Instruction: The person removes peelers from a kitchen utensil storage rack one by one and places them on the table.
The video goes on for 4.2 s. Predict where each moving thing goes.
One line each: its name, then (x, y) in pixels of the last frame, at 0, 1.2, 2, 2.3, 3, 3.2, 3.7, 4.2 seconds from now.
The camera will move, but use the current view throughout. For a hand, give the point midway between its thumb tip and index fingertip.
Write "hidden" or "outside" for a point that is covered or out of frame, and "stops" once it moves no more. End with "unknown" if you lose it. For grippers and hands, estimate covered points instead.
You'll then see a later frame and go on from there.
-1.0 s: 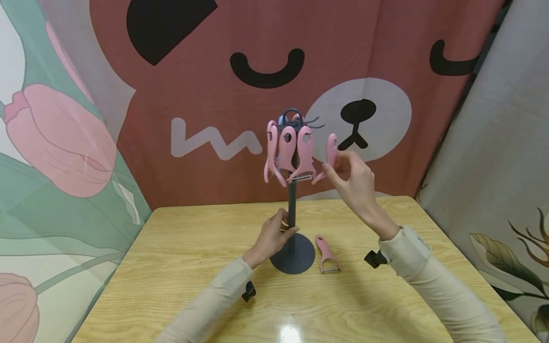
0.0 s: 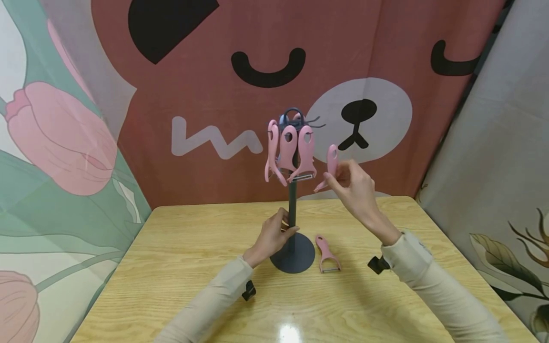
pink peeler: (331, 171) (330, 187) (329, 196) (329, 200) (330, 204) (330, 206) (333, 211) (338, 216)
right hand: (333, 174) (332, 192) (330, 201) (331, 204) (333, 210) (333, 211) (336, 217) (341, 222)

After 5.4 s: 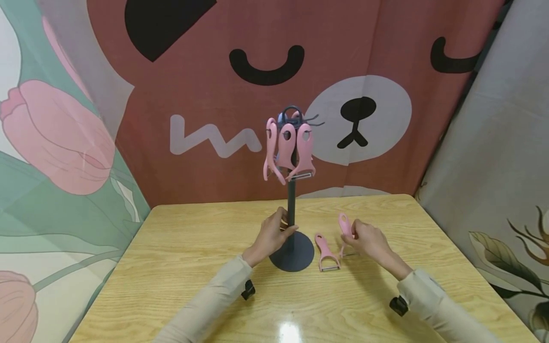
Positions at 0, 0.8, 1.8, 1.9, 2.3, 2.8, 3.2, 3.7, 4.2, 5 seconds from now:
pink peeler: (347, 234) (348, 245) (345, 253) stops
right hand: (351, 237) (352, 247) (348, 256) (348, 256) (349, 255) (350, 252) (349, 246) (345, 240) (345, 237) (340, 233)

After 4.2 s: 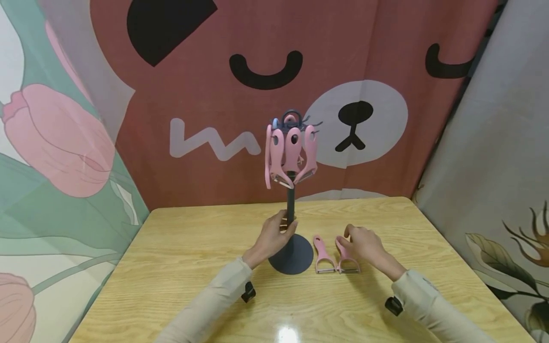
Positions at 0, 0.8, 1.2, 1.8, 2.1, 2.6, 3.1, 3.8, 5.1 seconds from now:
right hand: (344, 239) (339, 235) (336, 228) (333, 220) (331, 216) (330, 204) (332, 189) (329, 172) (313, 163)

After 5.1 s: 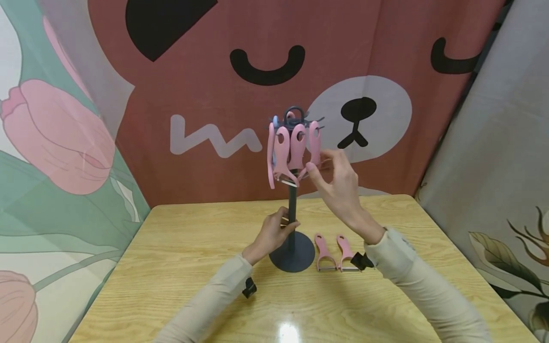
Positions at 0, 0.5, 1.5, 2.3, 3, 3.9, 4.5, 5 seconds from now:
pink peeler: (315, 151) (316, 151) (318, 149) (320, 148) (324, 148) (328, 153) (329, 162) (330, 167)
right hand: (315, 161) (316, 161) (319, 159) (320, 158) (323, 158) (326, 163) (327, 171) (329, 176)

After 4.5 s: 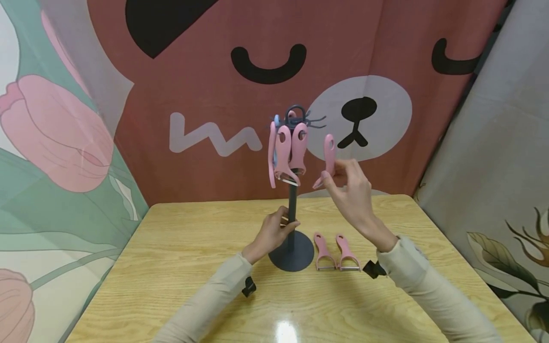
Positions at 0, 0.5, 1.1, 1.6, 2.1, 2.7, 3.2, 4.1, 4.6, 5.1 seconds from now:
pink peeler: (329, 162) (331, 167) (333, 174) (335, 179) (337, 182) (340, 185) (342, 188) (346, 193) (346, 196) (347, 200)
right hand: (328, 170) (330, 176) (333, 182) (337, 187) (339, 190) (341, 194) (343, 196) (348, 199) (349, 203) (350, 207)

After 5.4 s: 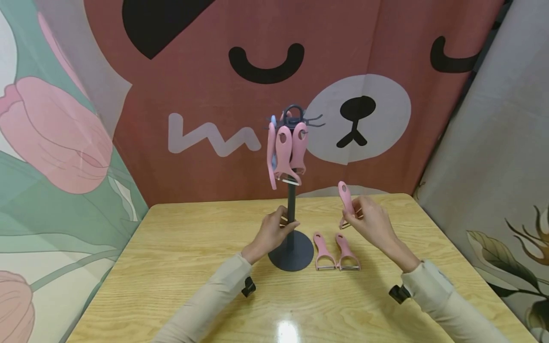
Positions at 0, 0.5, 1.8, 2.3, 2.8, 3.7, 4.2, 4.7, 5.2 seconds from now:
pink peeler: (347, 204) (350, 207) (359, 217) (362, 221) (365, 228) (366, 239) (366, 242) (365, 246) (365, 248)
right hand: (350, 211) (352, 214) (362, 224) (367, 229) (371, 235) (370, 245) (370, 247) stops

